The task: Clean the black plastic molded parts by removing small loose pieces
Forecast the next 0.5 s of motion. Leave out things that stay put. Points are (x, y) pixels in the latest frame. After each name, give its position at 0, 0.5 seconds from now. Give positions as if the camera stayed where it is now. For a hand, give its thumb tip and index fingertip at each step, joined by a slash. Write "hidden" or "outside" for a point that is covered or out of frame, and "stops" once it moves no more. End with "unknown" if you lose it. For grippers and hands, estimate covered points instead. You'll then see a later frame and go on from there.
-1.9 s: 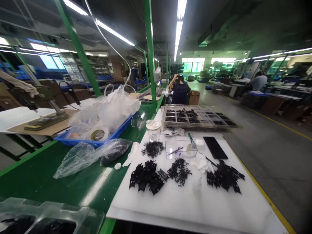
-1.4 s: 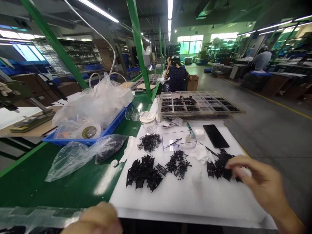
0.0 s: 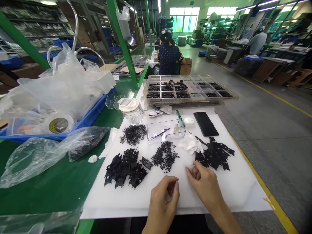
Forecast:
right hand: (188, 168)/(188, 164) (209, 160)/(212, 155)

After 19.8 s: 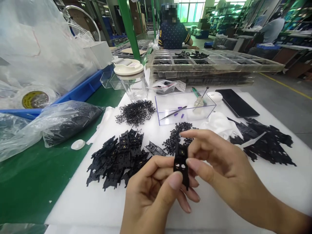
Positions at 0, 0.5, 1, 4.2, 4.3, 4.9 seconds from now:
black plastic molded part: (181, 166) (185, 174) (188, 176) (184, 168) (184, 168) (188, 168)
white squeeze bottle with thin nozzle: (236, 150) (236, 150) (236, 150) (245, 135) (253, 138) (259, 136)
left hand: (185, 170)/(184, 167) (190, 176)/(192, 177) (189, 177)/(195, 182) (180, 164)/(176, 161) (180, 163)/(178, 161) (185, 164)/(188, 168)
right hand: (189, 159)/(182, 141) (185, 159)/(174, 156) (186, 163)/(176, 161) (223, 136)/(217, 106) (228, 135)/(229, 131) (239, 132)/(227, 153)

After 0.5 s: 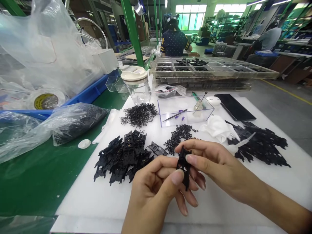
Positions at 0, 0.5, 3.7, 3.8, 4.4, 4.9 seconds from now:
white squeeze bottle with thin nozzle: (230, 150) (230, 150) (236, 134) (243, 136) (249, 135) (240, 138)
left hand: (188, 168)/(191, 171) (188, 169)/(193, 175) (180, 160)/(177, 159) (180, 160)/(178, 160) (184, 162)/(188, 166) (187, 162)/(191, 175)
right hand: (185, 155)/(174, 153) (185, 158)/(176, 157) (218, 135)/(213, 109) (222, 135)/(222, 131) (231, 132)/(222, 151) (221, 135)/(216, 154)

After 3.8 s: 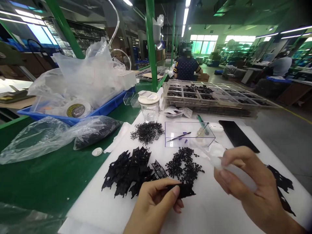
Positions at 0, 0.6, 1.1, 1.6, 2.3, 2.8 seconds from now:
black plastic molded part: (183, 190) (186, 192) (187, 194) stops
white squeeze bottle with thin nozzle: (235, 175) (242, 174) (233, 175) stops
left hand: (180, 185)/(179, 184) (184, 187)/(187, 192) (186, 188)/(189, 202) stops
right hand: (218, 169)/(218, 166) (227, 168)/(219, 184) (217, 170)/(213, 186) stops

